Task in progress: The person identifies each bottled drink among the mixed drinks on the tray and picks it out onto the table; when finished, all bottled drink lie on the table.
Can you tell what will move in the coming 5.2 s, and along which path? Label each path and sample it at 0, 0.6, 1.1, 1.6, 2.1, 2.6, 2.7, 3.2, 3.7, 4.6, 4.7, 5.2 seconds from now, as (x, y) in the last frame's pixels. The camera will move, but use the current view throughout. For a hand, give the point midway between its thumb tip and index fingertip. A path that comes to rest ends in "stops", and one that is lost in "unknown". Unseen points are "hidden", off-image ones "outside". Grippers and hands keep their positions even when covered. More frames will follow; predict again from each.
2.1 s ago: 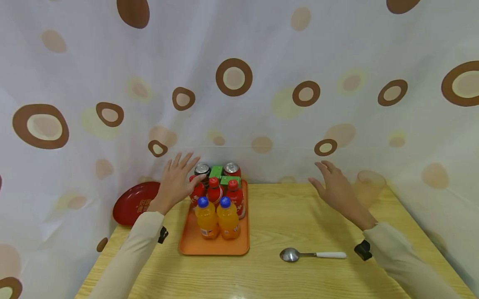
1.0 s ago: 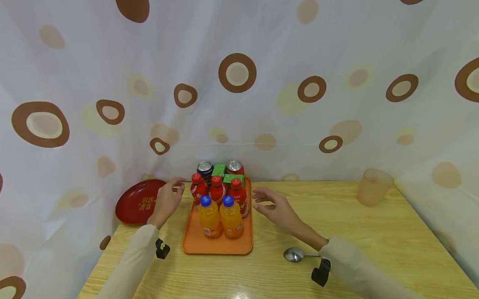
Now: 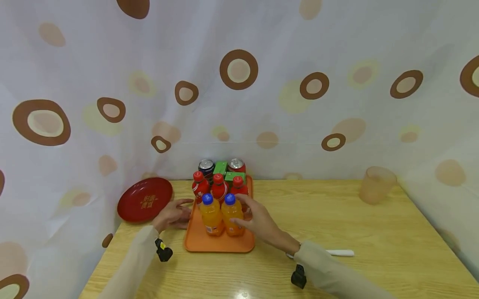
orange drink bottle with blue cap: (233, 216) (233, 218) (249, 205) (272, 189) (294, 179) (286, 177) (286, 176) (284, 173) stops
right hand: (238, 205) (238, 207) (255, 193) (278, 179) (300, 170) (292, 167) (291, 166) (289, 165) (288, 164) (289, 160) (289, 160) (282, 167)

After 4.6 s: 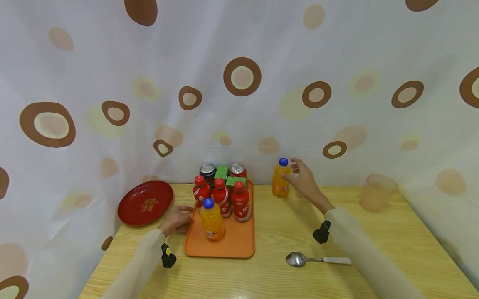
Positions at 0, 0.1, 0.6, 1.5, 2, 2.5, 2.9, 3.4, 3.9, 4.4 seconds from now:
red drink bottle with red cap: (241, 202) (241, 202) (241, 202) (241, 202) (241, 202) (240, 201) (239, 202) (248, 202) (262, 194) (286, 189)
right hand: (290, 165) (290, 166) (283, 173) (256, 189) (245, 191) (242, 193) (242, 194) (252, 191) (267, 185) (291, 180)

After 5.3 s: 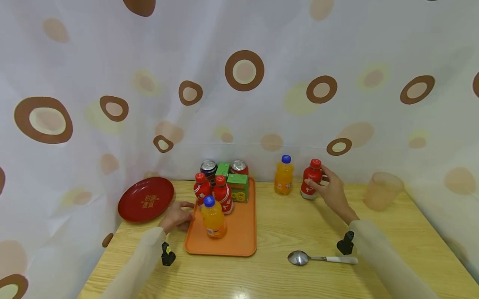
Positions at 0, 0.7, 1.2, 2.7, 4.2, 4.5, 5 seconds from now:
orange drink bottle with blue cap: (213, 218) (213, 218) (213, 218) (213, 218) (213, 218) (214, 221) (226, 223)
right hand: (316, 171) (311, 168) (311, 167) (252, 203) (216, 206) (218, 208) (230, 210)

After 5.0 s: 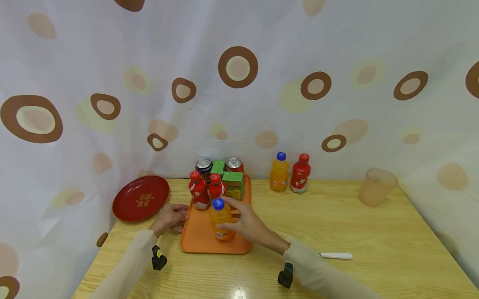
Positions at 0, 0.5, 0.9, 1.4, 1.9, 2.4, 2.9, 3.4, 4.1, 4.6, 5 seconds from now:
orange drink bottle with blue cap: (222, 221) (239, 226) (256, 214) (285, 198) (307, 191) (320, 184) (324, 178) stops
right hand: (225, 208) (242, 210) (260, 200) (292, 184) (312, 178) (326, 172) (330, 168) (329, 166) (330, 167) (333, 158) (321, 161)

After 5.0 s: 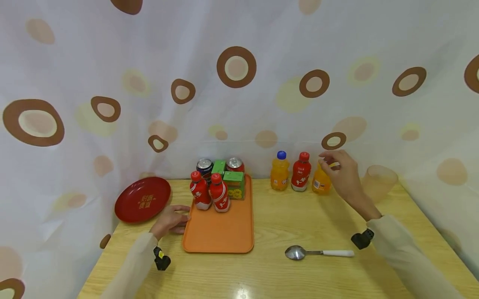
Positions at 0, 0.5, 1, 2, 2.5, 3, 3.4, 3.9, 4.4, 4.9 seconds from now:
red drink bottle with red cap: (219, 193) (219, 193) (219, 193) (218, 192) (218, 194) (218, 202) (231, 204) (251, 201) (274, 189) (284, 187)
right hand: (321, 159) (278, 175) (246, 181) (223, 186) (222, 193) (223, 197) (236, 196) (255, 195) (281, 182) (289, 179)

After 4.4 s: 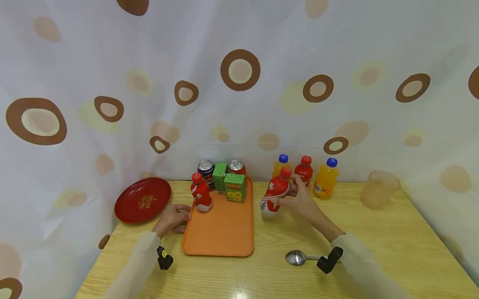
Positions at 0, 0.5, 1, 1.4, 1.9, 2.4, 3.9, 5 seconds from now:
red drink bottle with red cap: (275, 192) (285, 190) stops
right hand: (282, 185) (290, 183) (289, 185) (289, 185) (288, 182) (290, 170) (231, 181) (206, 185)

